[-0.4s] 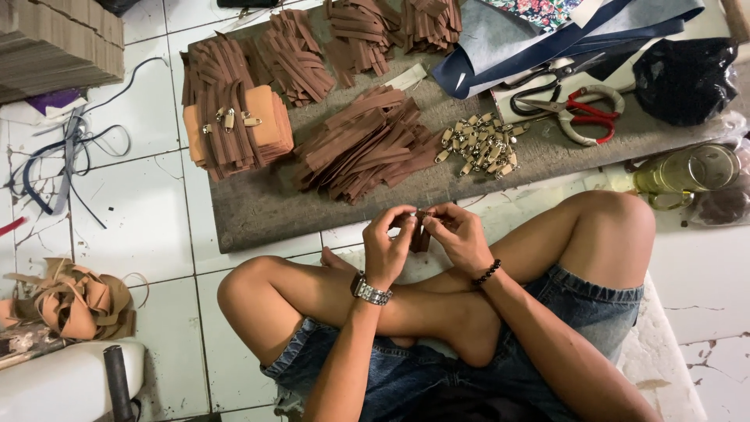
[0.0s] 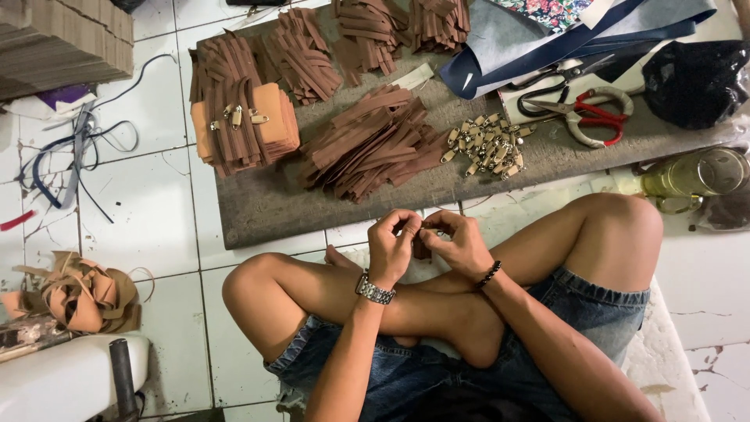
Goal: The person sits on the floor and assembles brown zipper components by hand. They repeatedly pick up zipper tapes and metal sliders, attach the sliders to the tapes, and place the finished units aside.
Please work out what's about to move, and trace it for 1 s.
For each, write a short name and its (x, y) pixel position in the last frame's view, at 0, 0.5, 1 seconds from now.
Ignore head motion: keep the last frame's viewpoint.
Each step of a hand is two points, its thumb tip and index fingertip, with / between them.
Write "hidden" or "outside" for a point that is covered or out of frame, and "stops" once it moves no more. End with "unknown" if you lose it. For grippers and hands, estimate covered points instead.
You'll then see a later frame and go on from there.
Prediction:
brown zipper tape with metal slider: (421, 240) (445, 218) (432, 223)
left hand: (418, 215)/(421, 219) (420, 220)/(420, 223) (407, 214)/(407, 207)
right hand: (418, 233)/(422, 225) (430, 222)/(422, 219) (423, 233)/(426, 211)

